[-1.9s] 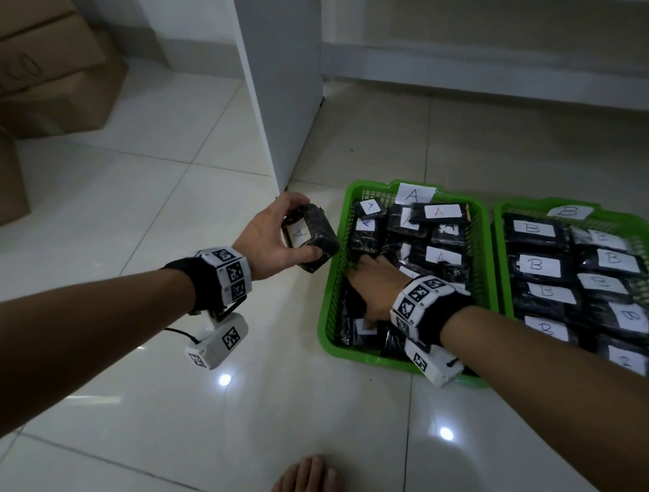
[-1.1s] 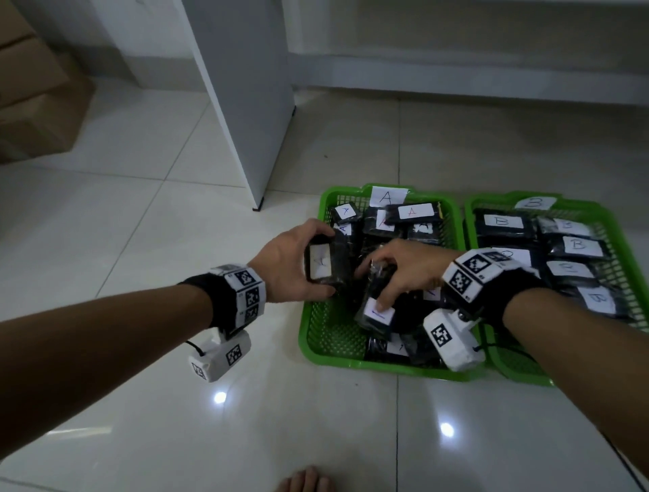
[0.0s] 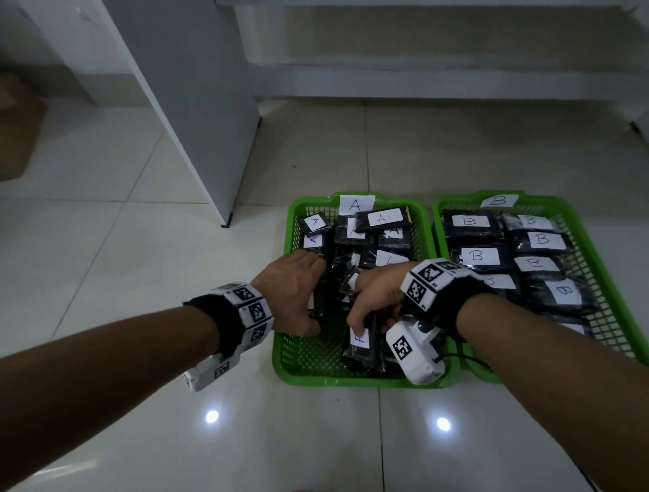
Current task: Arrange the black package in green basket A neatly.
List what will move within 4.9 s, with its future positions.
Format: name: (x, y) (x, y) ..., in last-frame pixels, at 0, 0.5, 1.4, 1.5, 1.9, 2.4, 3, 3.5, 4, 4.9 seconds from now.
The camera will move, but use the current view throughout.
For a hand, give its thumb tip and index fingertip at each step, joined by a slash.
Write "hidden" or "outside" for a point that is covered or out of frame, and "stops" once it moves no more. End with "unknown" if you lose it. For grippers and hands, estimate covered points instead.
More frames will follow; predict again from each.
long black package with grey A label: (318, 298) (314, 301) (307, 301) (307, 300) (310, 302) (309, 308) stops
black package with blue A label: (362, 338) (380, 315) (386, 318) (386, 317) (387, 318) (385, 300) (361, 248) (388, 251) (393, 249) (396, 237)
small black package with A label: (314, 223) (314, 223) (314, 223) (314, 223) (314, 223) (314, 223) (314, 223) (314, 223) (314, 223) (326, 231)
left hand: (324, 328)/(318, 279) (324, 326)/(318, 292) (298, 286)/(308, 274) (293, 278)/(311, 274) (299, 307)/(288, 292) (304, 318)/(306, 297) (350, 277)/(342, 237) (311, 231)/(302, 189) (318, 232)/(308, 196) (325, 248)/(336, 220)
right hand: (357, 337)/(365, 329) (374, 313)/(379, 312) (378, 317)/(387, 318) (379, 317)/(387, 317) (382, 315)/(388, 318) (377, 296)/(379, 296) (362, 256)/(363, 248) (389, 256)/(390, 251) (396, 252)/(399, 248) (398, 244)/(395, 233)

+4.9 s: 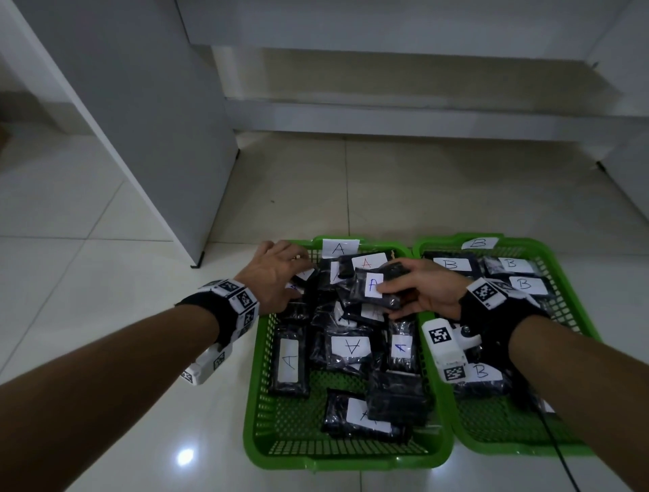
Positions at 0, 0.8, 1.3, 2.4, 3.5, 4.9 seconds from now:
black package with blue A label: (376, 285) (363, 288) (407, 280) hidden (413, 295) (385, 276)
small black package with A label: (303, 275) (305, 335) stops
black package with A label: hidden (323, 288) (305, 265) (322, 264) (316, 265) (316, 265)
black package with red A label: (369, 313) (369, 313) (369, 313) (369, 313) (359, 311) (315, 287)
left hand: (302, 295)/(314, 264) (332, 316)/(333, 263) (287, 248)/(290, 250) (306, 276)/(309, 268) (343, 322)/(348, 295) (318, 292)/(317, 267)
right hand: (378, 293)/(375, 279) (366, 296)/(357, 280) (401, 267)/(397, 278) (373, 271)/(365, 254) (396, 263)/(396, 269) (401, 260)/(395, 254)

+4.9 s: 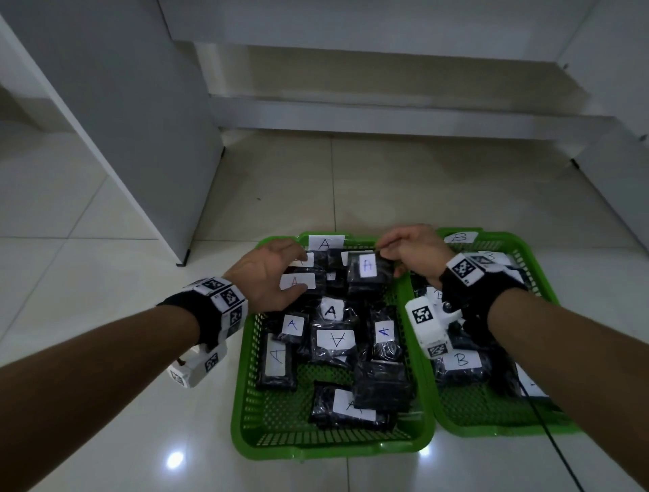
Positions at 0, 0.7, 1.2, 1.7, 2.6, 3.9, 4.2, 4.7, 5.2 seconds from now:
black package with blue A label: (369, 270) (335, 310) (318, 303) stops
black package with large A label: (335, 343) (335, 343) (335, 343) (335, 343) (335, 343) (338, 365) (341, 369) (336, 376) (334, 357)
wide black package with square A label: (382, 385) (382, 385) (382, 385) (382, 385) (382, 385) (382, 385) (384, 402) (385, 346) (320, 296)
left hand: (304, 287)/(303, 262) (295, 292)/(308, 269) (294, 297)/(302, 270) (318, 310)/(318, 268) (320, 310)/(318, 266) (337, 361)/(336, 339) (338, 359)/(340, 342) (370, 320)/(367, 327) (318, 281)/(314, 289)
right hand: (385, 254)/(378, 249) (356, 294)/(342, 295) (334, 313)/(337, 298) (344, 320)/(366, 305) (371, 304)/(369, 292) (375, 327)/(383, 334) (371, 386)/(372, 371) (394, 329)/(387, 334) (354, 369)/(353, 358)

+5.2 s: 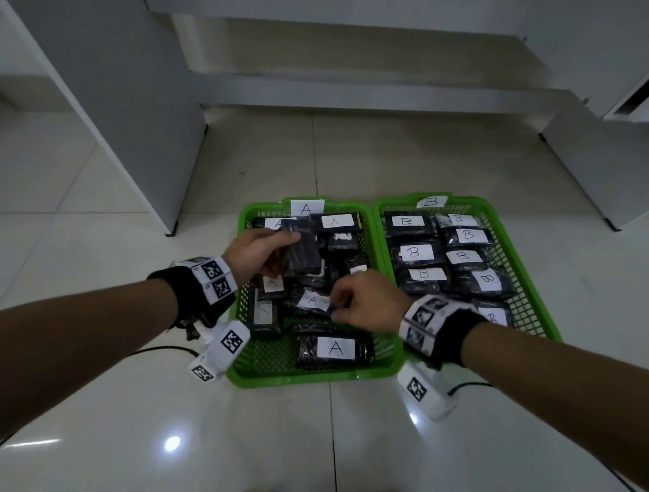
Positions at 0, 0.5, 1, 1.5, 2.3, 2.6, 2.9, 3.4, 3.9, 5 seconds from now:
black package with large A label: (314, 302) (326, 291) (351, 243) (321, 276) (324, 245) stops
wide black package with square A label: (300, 246) (250, 241) (266, 238) (267, 261) (273, 240) (270, 222) (292, 227) (328, 304) (346, 276) (310, 243)
left hand: (298, 234)/(296, 245) (254, 226)/(254, 227) (285, 263)/(268, 228) (271, 285)/(276, 249) (266, 255)/(272, 221) (290, 246)/(270, 211) (306, 206)/(291, 214) (279, 290)/(280, 259) (271, 283)/(269, 260) (306, 252)/(304, 246)
right hand: (333, 314)/(333, 306) (338, 277)/(333, 283) (364, 246)/(356, 235) (328, 284)/(324, 264) (328, 261)/(330, 236) (328, 255)/(331, 228) (299, 268)/(309, 227) (328, 308)/(332, 294) (344, 277)/(347, 269) (345, 295)/(342, 256)

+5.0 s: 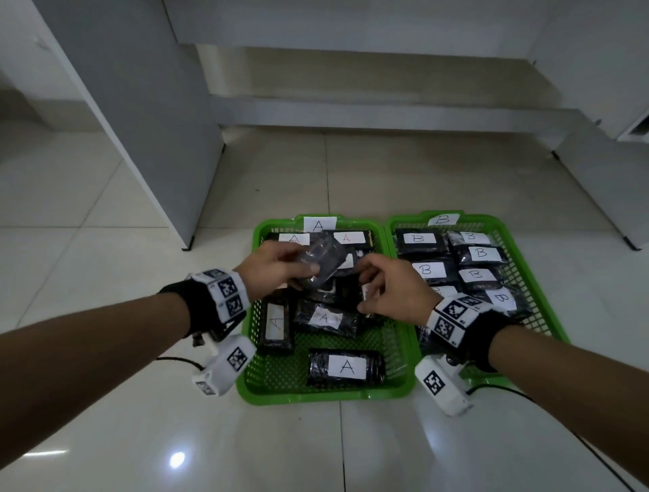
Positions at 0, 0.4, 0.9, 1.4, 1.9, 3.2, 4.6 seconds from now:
small black package with A label: (284, 285) (284, 285) (284, 285) (284, 285) (284, 285) (284, 285) (280, 305)
wide black package with square A label: (322, 260) (327, 269) (339, 279) (373, 263) (382, 267) (390, 272) (355, 353)
long black package with white A label: (347, 367) (347, 367) (347, 367) (347, 367) (351, 365) (351, 370) (324, 320)
shiny black package with A label: (327, 319) (327, 319) (327, 319) (327, 319) (327, 319) (330, 287) (330, 289)
left hand: (318, 269)/(316, 263) (312, 266)/(337, 277) (330, 254)/(340, 297) (350, 289)/(341, 304) (341, 384)/(343, 346) (346, 336)/(347, 320) (281, 319)/(283, 298)
right hand: (357, 312)/(353, 273) (332, 297)/(340, 243) (342, 307)/(339, 262) (368, 285)/(370, 256) (374, 283)/(378, 268) (388, 279)/(385, 277) (370, 347)/(369, 336)

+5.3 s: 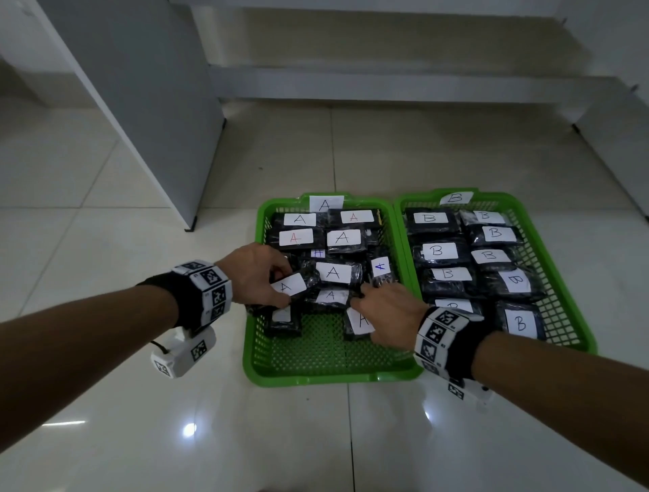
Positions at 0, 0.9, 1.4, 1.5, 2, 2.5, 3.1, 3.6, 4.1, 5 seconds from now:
small black package with A label: (289, 286) hidden hidden hidden hidden hidden (277, 260) (277, 260) hidden hidden
wide black package with square A label: (359, 323) (368, 326) (368, 326) (368, 326) (368, 326) (368, 326) (369, 326) (365, 326) (371, 329) (371, 329)
left hand: (291, 300)/(290, 280) (334, 299)/(337, 279) (309, 271)/(322, 260) (326, 285)/(321, 268) (332, 302)/(334, 267) (334, 299)/(334, 266) (324, 314)/(331, 275) (322, 311)/(333, 274) (303, 253)/(294, 231) (286, 251)/(279, 230)
right hand: (373, 327)/(357, 305) (350, 312)/(346, 288) (353, 310)/(350, 289) (357, 309)/(359, 296) (382, 301)/(378, 268) (387, 282)/(383, 250) (374, 341)/(386, 318) (385, 327)/(391, 328) (370, 280)/(393, 278) (394, 285)/(412, 287)

